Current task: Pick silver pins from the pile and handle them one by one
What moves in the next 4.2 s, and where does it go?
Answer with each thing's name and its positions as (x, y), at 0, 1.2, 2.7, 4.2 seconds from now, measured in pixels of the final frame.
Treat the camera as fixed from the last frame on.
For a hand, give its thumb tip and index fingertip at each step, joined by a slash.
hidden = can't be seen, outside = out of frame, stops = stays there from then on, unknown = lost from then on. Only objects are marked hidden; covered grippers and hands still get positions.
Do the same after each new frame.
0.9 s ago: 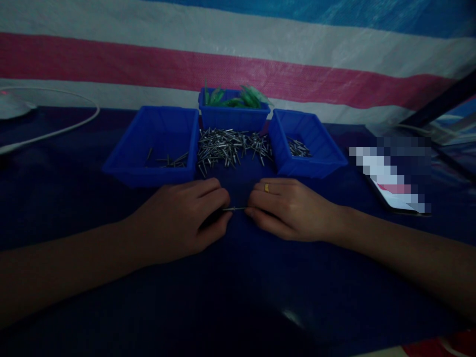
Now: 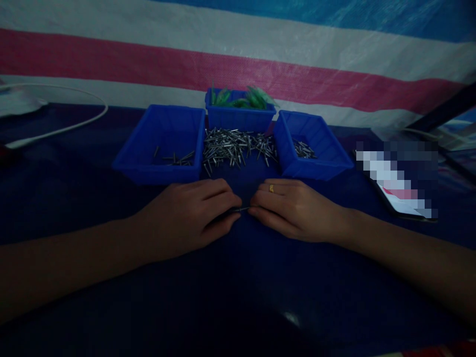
silver pin: (240, 209) (238, 217) (239, 224) (241, 222)
left hand: (237, 214)/(238, 209) (234, 218)/(238, 217) (234, 224)/(231, 225) (236, 222)/(235, 223)

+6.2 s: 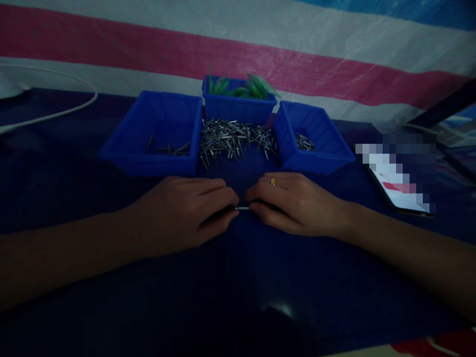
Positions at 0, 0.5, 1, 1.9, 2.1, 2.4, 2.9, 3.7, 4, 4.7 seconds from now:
silver pin: (240, 208) (244, 204) (246, 195) (246, 191) (245, 188) (243, 189) (260, 123) hidden hidden hidden
left hand: (233, 210)/(228, 212) (233, 207)/(222, 212) (227, 196)/(225, 201) (228, 194)/(223, 203) (228, 194)/(220, 204) (227, 192)/(220, 202) (225, 199)/(235, 186) (225, 201)/(227, 204) stops
right hand: (250, 207)/(247, 205) (252, 206)/(258, 211) (250, 201)/(254, 203) (250, 197)/(253, 198) (252, 194)/(247, 187) (251, 208)/(251, 206) (264, 174)/(249, 138) (291, 148)/(309, 87) (252, 195)/(233, 177) (244, 199)/(232, 171)

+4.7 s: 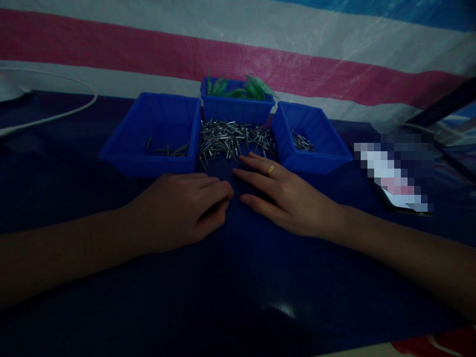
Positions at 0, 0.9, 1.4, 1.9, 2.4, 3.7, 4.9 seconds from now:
right hand: (242, 199)/(231, 171) (243, 197)/(233, 171) (243, 196)/(234, 171) (244, 197)/(234, 171) (244, 197)/(234, 171) (246, 195)/(238, 172) (245, 194)/(242, 172)

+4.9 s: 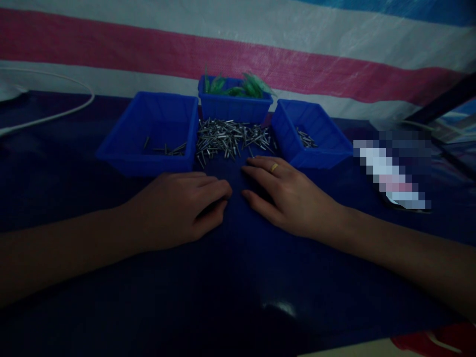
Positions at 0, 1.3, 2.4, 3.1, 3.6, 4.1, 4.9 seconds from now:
silver pin: (251, 155) (237, 196) (239, 193) (239, 195) (242, 195) (239, 194) (239, 190)
left hand: (224, 201)/(223, 205) (225, 194)/(221, 198) (220, 198)/(222, 199) (221, 197)/(213, 210) (222, 196)/(214, 206) stops
right hand: (244, 192)/(241, 170) (245, 203)/(242, 197) (249, 195)/(249, 200) (248, 196)/(248, 198) (251, 197)/(251, 200) (244, 196)/(247, 199) (245, 195)/(244, 196)

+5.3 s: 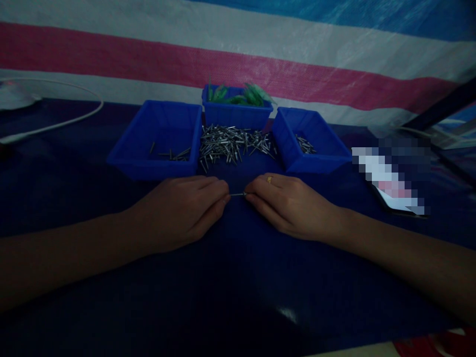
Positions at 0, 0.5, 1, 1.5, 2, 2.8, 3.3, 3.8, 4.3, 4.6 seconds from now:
silver pin: (240, 194) (245, 199) (242, 197) (240, 196) (243, 167) hidden hidden hidden hidden hidden
left hand: (226, 199)/(218, 211) (226, 201)/(218, 212) (226, 200)/(220, 210) (226, 197)/(218, 207) (221, 198)/(232, 167) (225, 203)/(229, 202) (225, 204)/(228, 203) (224, 203)/(228, 202) (224, 204)/(228, 203) (225, 204)/(227, 206)
right hand: (247, 198)/(247, 202) (249, 204)/(256, 209) (248, 201)/(252, 206) (244, 214)/(247, 212) (255, 184)/(247, 180) (295, 142)/(300, 103) (284, 154)/(311, 96) (268, 171)/(260, 153) (265, 173)/(254, 166) (247, 199)/(232, 174)

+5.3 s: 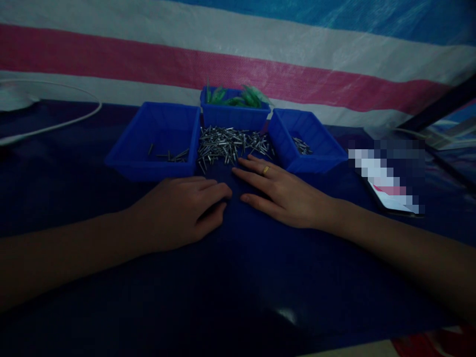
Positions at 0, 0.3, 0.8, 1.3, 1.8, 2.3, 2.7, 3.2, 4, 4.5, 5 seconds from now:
silver pin: hidden hidden (238, 169) (235, 193) (227, 201) stops
right hand: (241, 200)/(230, 170) (243, 200)/(231, 175) (247, 196)/(234, 187) (250, 215)/(239, 213) (251, 223)/(238, 220) (249, 211)/(235, 204) stops

